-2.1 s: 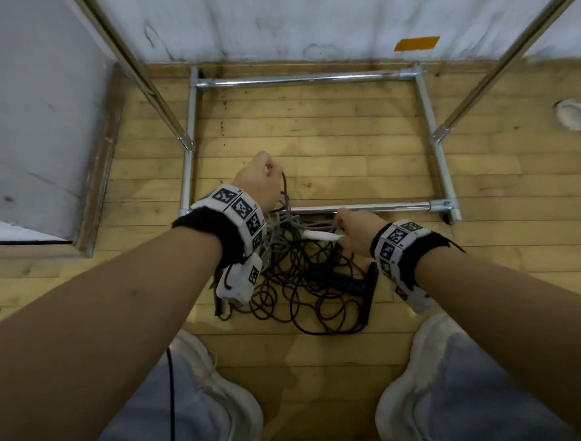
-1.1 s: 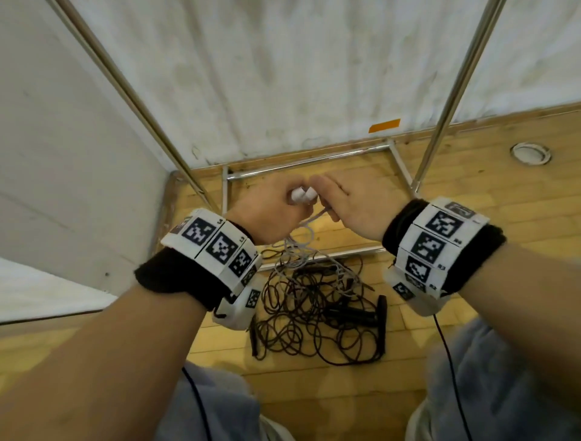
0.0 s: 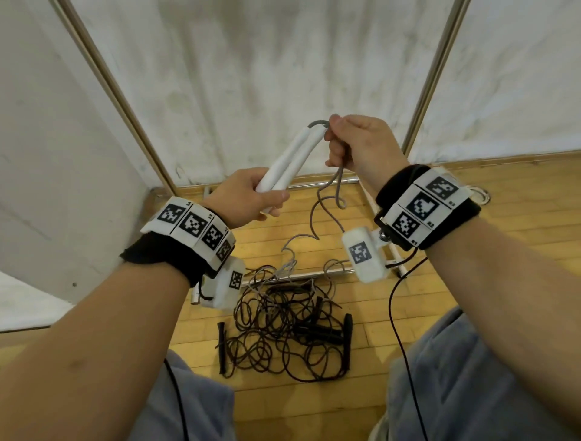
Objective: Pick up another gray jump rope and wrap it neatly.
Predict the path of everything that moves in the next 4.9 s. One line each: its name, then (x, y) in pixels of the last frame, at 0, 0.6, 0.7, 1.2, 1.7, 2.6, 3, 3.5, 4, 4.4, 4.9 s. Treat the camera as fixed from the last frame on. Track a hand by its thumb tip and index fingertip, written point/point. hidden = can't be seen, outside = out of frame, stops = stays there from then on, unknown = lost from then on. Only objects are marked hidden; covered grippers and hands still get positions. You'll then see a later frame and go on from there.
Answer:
gray jump rope with white handles: (290, 161) (306, 153) (304, 149) (269, 114) (266, 127) (202, 112) (217, 123) (292, 193) (311, 181) (277, 133) (283, 162)
left hand: (289, 192)/(289, 187) (304, 178)/(293, 168) (299, 175)/(290, 174) (279, 135)/(279, 144) (277, 148)/(279, 154) (222, 127)/(224, 136) (225, 143)/(216, 145) (298, 212)/(277, 220) (289, 207)/(303, 200) (276, 167)/(274, 148) (276, 188)/(269, 173)
right hand: (331, 115)/(327, 140) (348, 104)/(350, 134) (349, 103)/(346, 133) (302, 154)/(296, 173) (287, 196)/(288, 207) (270, 199)/(295, 214) (291, 181)/(314, 197) (307, 146)/(314, 163) (333, 152)/(342, 169) (297, 164)/(298, 185) (285, 187)/(295, 210)

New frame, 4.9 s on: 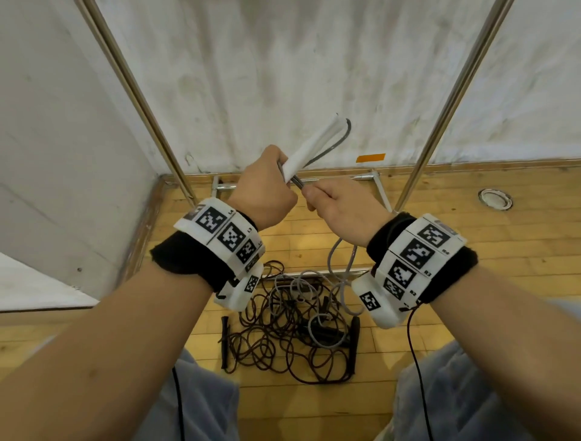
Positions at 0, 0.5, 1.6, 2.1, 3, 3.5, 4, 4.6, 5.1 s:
gray jump rope with white handles: (302, 156) (304, 174) (326, 194) (307, 136) (271, 135) (284, 168) (306, 204) (328, 182) (314, 151)
left hand: (292, 185)/(286, 167) (287, 191)/(279, 183) (312, 219)/(311, 207) (304, 168)/(295, 153) (266, 161)/(255, 153) (269, 178)/(264, 168) (295, 211)/(285, 200) (312, 203)/(306, 185) (308, 165)/(297, 146)
right hand: (303, 184)/(313, 211) (290, 200)/(307, 225) (344, 167)/(336, 176) (308, 178)/(304, 194) (295, 175)/(316, 206) (277, 187)/(298, 213) (319, 170)/(338, 189) (337, 154)/(340, 175) (304, 171)/(315, 209)

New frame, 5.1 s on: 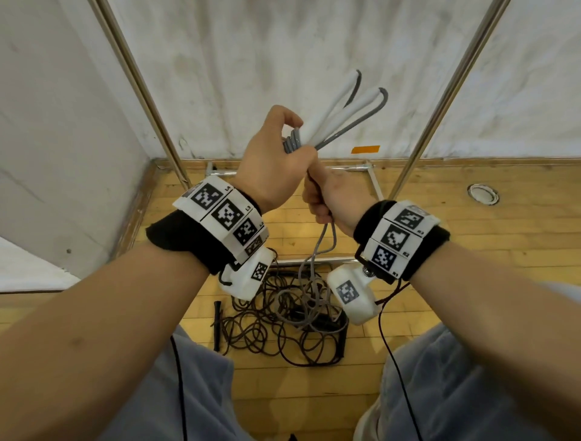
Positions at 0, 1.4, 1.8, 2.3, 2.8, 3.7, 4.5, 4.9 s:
gray jump rope with white handles: (316, 132) (280, 157) (304, 168) (301, 190) (322, 184) (302, 125) (280, 124) (277, 161)
left hand: (310, 146)/(300, 126) (278, 168)/(274, 157) (294, 184)/(287, 176) (284, 195)/(280, 191) (311, 196)/(309, 188) (307, 144)/(291, 138) (281, 140)/(268, 129) (262, 171)/(262, 159)
right hand: (305, 152)/(315, 190) (310, 159)/(329, 187) (292, 170)/(308, 201) (322, 150)/(328, 175) (336, 137)/(349, 166) (300, 171)/(306, 186) (301, 170)/(303, 188) (292, 191)/(299, 210)

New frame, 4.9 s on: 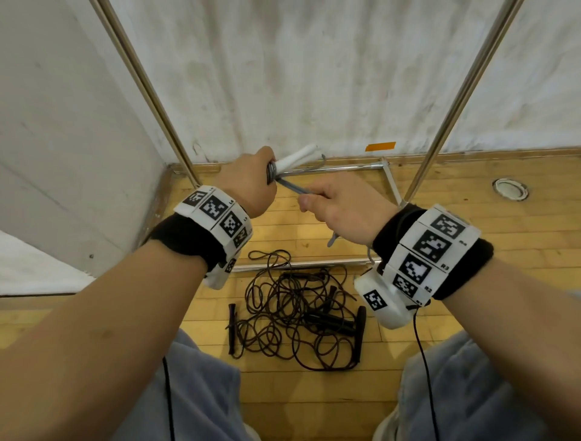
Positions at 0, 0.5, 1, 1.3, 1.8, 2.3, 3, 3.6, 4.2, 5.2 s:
gray jump rope with white handles: (283, 165) (321, 201) (328, 153) (306, 128) (330, 142) (287, 106) (283, 159) (327, 201) (339, 177) (315, 136)
left hand: (270, 175)/(269, 163) (318, 211)/(305, 208) (330, 171)/(322, 167) (313, 142)/(308, 126) (337, 156)/(320, 154) (294, 121)/(284, 123) (288, 167)/(276, 155) (338, 211)/(323, 204) (343, 186)/(340, 186) (313, 130)/(307, 152)
right hand: (298, 196)/(306, 216) (341, 150)/(348, 166) (337, 164)/(338, 180) (320, 162)/(312, 185) (328, 173)/(330, 184) (301, 164)/(305, 187) (311, 186)/(332, 203) (327, 158)/(342, 173) (338, 159)/(340, 174) (318, 170)/(304, 167)

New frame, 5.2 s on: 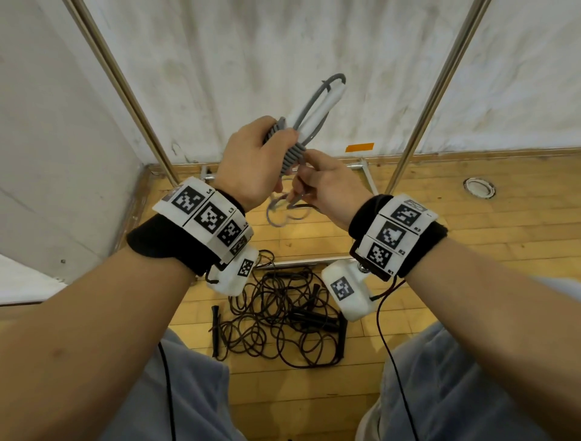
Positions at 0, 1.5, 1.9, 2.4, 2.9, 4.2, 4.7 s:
gray jump rope with white handles: (296, 135) (292, 194) (315, 196) (298, 144) (284, 125) (285, 193) (304, 194)
left hand: (293, 129)/(289, 150) (295, 203)/(293, 189) (322, 203)/(307, 201) (311, 148)/(303, 158) (298, 126)/(282, 138) (286, 202)/(284, 188) (316, 205)/(306, 197)
right hand: (300, 169)/(286, 165) (304, 170)/(308, 183) (317, 154)/(331, 171) (315, 152)/(314, 175) (294, 157)/(285, 170) (295, 177)/(302, 193) (302, 161)/(312, 177)

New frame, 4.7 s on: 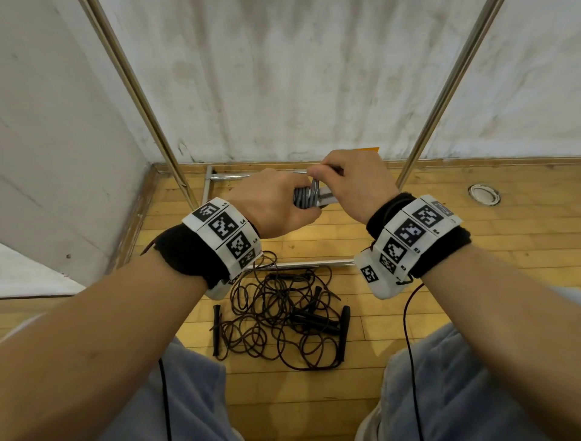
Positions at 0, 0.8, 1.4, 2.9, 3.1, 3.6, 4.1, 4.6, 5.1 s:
gray jump rope with white handles: (310, 195) (301, 156) (282, 136) (322, 204) (322, 203) (302, 158) (299, 151) (283, 146) (278, 144)
left hand: (321, 206)/(312, 198) (312, 157)/(308, 164) (297, 134)/(291, 134) (343, 215)/(317, 211) (337, 210)/(318, 210) (325, 159)/(312, 164) (322, 149)/(305, 160) (303, 140)/(297, 150) (297, 141)/(288, 142)
right hand: (309, 163)/(317, 179) (319, 158)/(308, 169) (303, 168)/(296, 183) (317, 158)/(328, 183) (321, 155)/(333, 182) (323, 155)/(315, 164) (304, 173)/(288, 174) (302, 171)/(301, 199) (302, 169)/(297, 185)

